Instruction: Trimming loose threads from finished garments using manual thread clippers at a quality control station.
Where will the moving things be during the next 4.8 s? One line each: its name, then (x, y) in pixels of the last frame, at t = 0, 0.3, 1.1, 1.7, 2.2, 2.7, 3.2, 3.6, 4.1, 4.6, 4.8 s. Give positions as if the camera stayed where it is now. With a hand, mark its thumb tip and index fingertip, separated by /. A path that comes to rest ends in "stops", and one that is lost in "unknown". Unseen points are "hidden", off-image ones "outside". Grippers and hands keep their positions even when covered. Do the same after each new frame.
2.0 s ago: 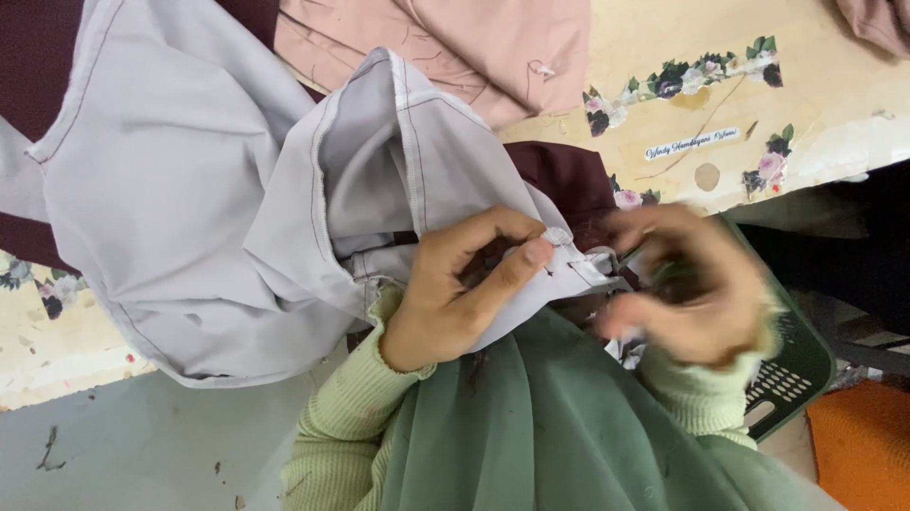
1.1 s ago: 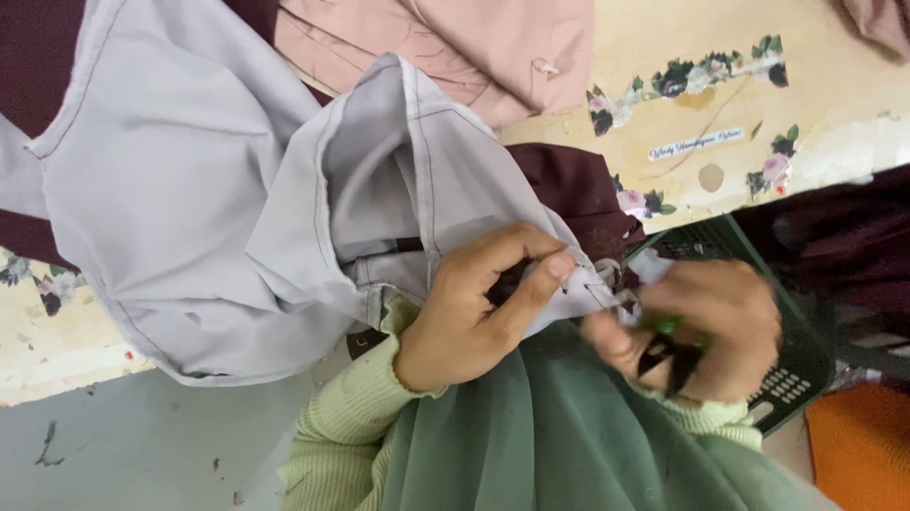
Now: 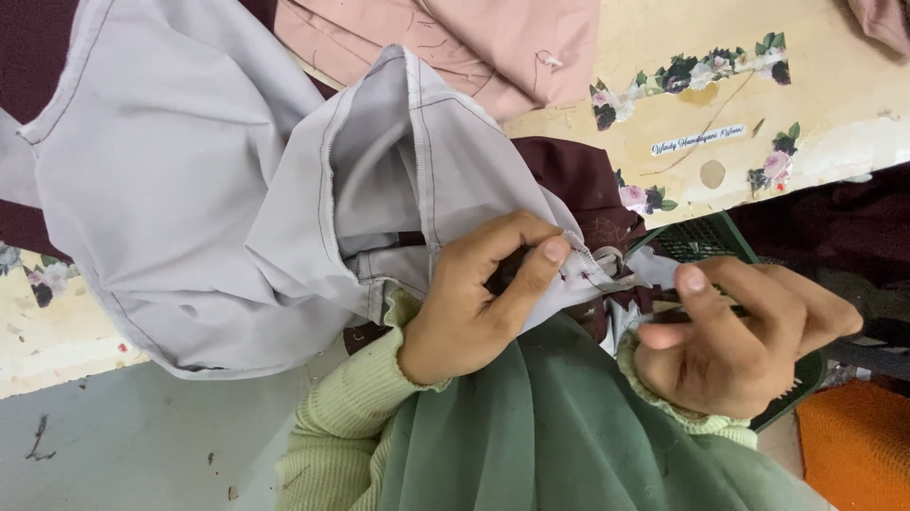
green thread clippers with black blades: (704, 301) (652, 351) (663, 280) (674, 308) (632, 334) (684, 408) (688, 325) (658, 355) (691, 387) (641, 340) (689, 296)
left hand: (557, 247)/(564, 261) (570, 256)/(572, 260) (571, 257)/(573, 260) (580, 272)/(583, 267) (586, 280)/(578, 282) (571, 261)/(570, 270) (563, 284)/(570, 267) (572, 279)/(575, 269) (559, 275)/(565, 270) (562, 283)/(568, 279) (555, 275)/(554, 277)
right hand: (660, 330)/(690, 274) (599, 281)/(617, 279) (622, 287)/(636, 257) (618, 298)/(624, 260) (602, 284)/(606, 271) (621, 359)/(628, 337) (604, 288)/(611, 263) (610, 310)/(614, 294) (616, 342)/(636, 318) (594, 279)/(595, 273) (649, 343)/(674, 263)

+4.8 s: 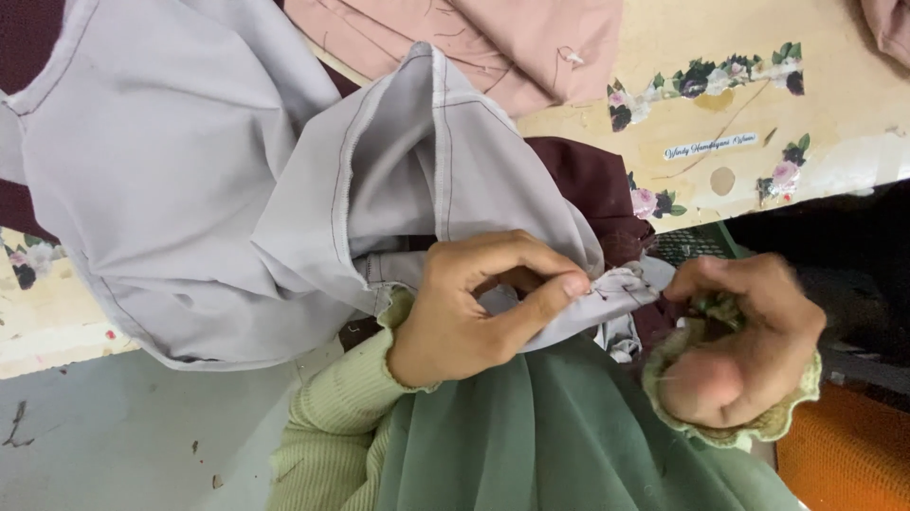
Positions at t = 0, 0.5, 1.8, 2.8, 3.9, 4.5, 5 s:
light grey and maroon garment: (347, 190) (349, 194) (347, 194) (343, 195) (347, 193) (353, 200) (367, 199)
green thread clippers with black blades: (715, 308) (674, 296) (679, 351) (703, 312) (656, 360) (608, 411) (696, 383)
left hand: (584, 283)/(582, 284) (588, 289)/(589, 284) (587, 286)/(588, 283) (579, 286)/(583, 286) (578, 289)/(581, 286) (574, 333)/(561, 322) (544, 320)/(538, 313)
right hand: (675, 355)/(698, 273) (643, 288)/(645, 278) (612, 289)/(629, 290) (632, 331)/(648, 291) (608, 330)/(641, 296) (578, 332)/(582, 345) (620, 344)/(637, 326)

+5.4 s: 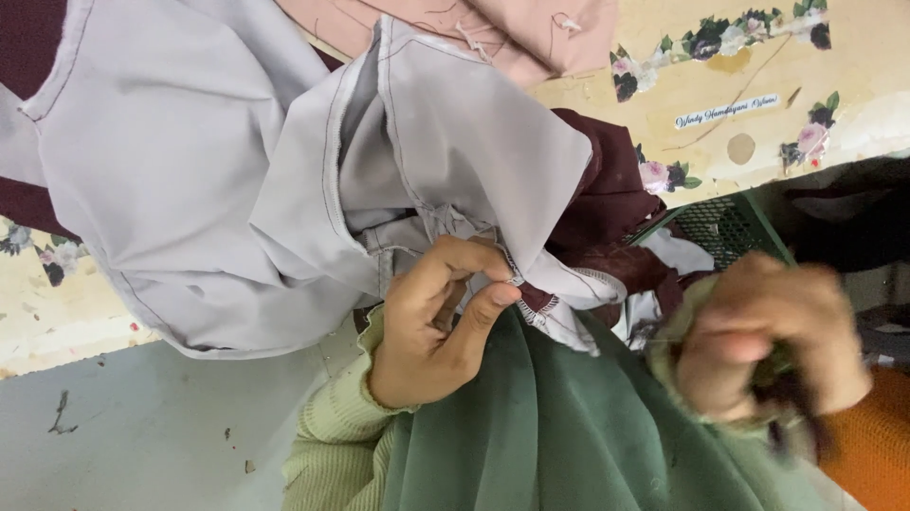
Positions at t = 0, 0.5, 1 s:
green thread clippers with black blades: (782, 390) (616, 383) (673, 378)
left hand: (508, 286)/(501, 278) (535, 294)/(519, 272) (530, 290)/(505, 256)
right hand: (714, 335)/(704, 320) (550, 302)/(573, 301) (602, 328)/(613, 315)

